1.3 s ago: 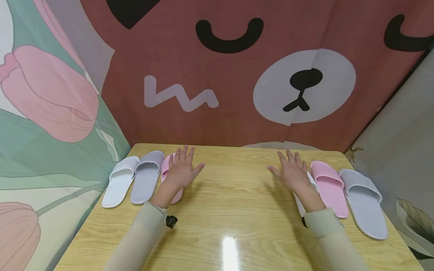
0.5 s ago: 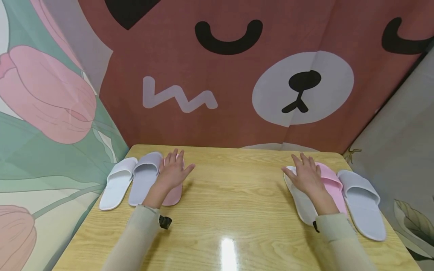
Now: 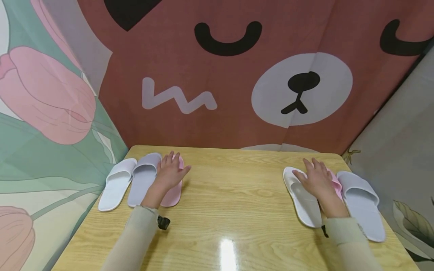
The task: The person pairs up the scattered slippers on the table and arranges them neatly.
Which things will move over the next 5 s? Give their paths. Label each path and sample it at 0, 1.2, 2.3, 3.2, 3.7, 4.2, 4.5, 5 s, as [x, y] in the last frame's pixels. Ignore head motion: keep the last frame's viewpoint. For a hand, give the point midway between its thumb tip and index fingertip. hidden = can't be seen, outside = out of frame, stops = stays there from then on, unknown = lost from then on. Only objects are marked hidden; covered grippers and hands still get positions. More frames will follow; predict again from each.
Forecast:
right hand: [301, 164] [316, 167] [318, 172] stops

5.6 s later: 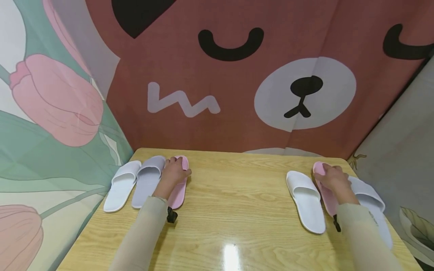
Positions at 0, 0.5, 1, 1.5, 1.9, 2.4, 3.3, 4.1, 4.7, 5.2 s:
pink slipper: [178, 182] [181, 181] [183, 179] [186, 178] [189, 178] [192, 177] [198, 175] [203, 174] [207, 174] [211, 175]
pink slipper: [328, 189] [325, 184] [318, 181] [311, 177] [304, 175] [295, 173] [286, 171] [277, 171] [270, 172] [264, 173]
left hand: [187, 164] [191, 162] [194, 161] [196, 160] [200, 160] [204, 159] [209, 158] [215, 157] [219, 156] [222, 157]
right hand: [323, 169] [320, 163] [312, 159] [305, 157] [298, 155] [290, 154] [280, 150] [271, 151] [265, 152] [260, 154]

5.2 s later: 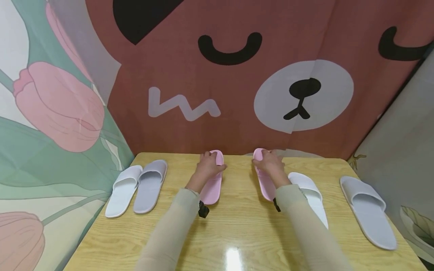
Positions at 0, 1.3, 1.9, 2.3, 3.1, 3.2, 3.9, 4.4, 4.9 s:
pink slipper: [212, 178] [219, 180] [221, 182] [222, 183] stops
pink slipper: [265, 175] [256, 178] [252, 180] [250, 181] stops
left hand: [223, 160] [230, 163] [232, 165] [234, 167] stops
right hand: [260, 155] [251, 159] [247, 161] [246, 163] [244, 164] [245, 164] [243, 167] stops

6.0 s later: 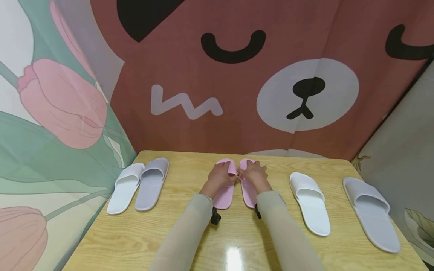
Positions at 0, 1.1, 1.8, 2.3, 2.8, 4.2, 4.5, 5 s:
left hand: [236, 170] [231, 165] [217, 162] [206, 162] [197, 162] [180, 164] [179, 164] [174, 165]
right hand: [245, 165] [246, 163] [251, 157] [258, 156] [263, 156] [282, 157] [287, 157] [296, 159]

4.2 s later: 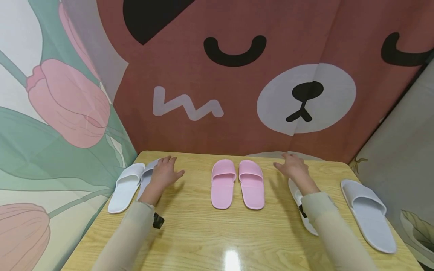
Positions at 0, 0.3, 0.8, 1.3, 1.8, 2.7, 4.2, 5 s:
left hand: [181, 164] [180, 164] [175, 165] [171, 166] [166, 168] stops
right hand: [281, 159] [285, 159] [295, 160] [306, 163] [316, 167] [326, 171] [349, 181] [354, 186]

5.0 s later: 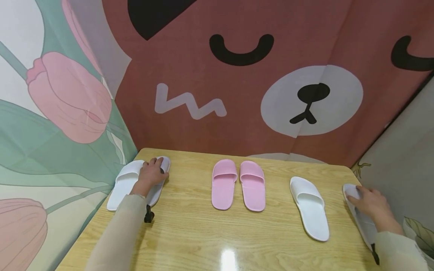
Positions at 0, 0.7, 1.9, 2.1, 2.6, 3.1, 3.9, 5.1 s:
gray slipper: [155, 182] [155, 182] [156, 184] [157, 183] [158, 181] [161, 180] [164, 179] [168, 178]
gray slipper: [367, 218] [366, 218] [365, 216] [363, 213] [353, 205] [344, 198] [327, 190] [294, 181]
left hand: [166, 166] [167, 166] [168, 166] [168, 165] [170, 163] [172, 162] [174, 161] [178, 160]
right hand: [356, 191] [354, 190] [355, 188] [353, 185] [346, 177] [337, 170] [320, 163] [287, 155]

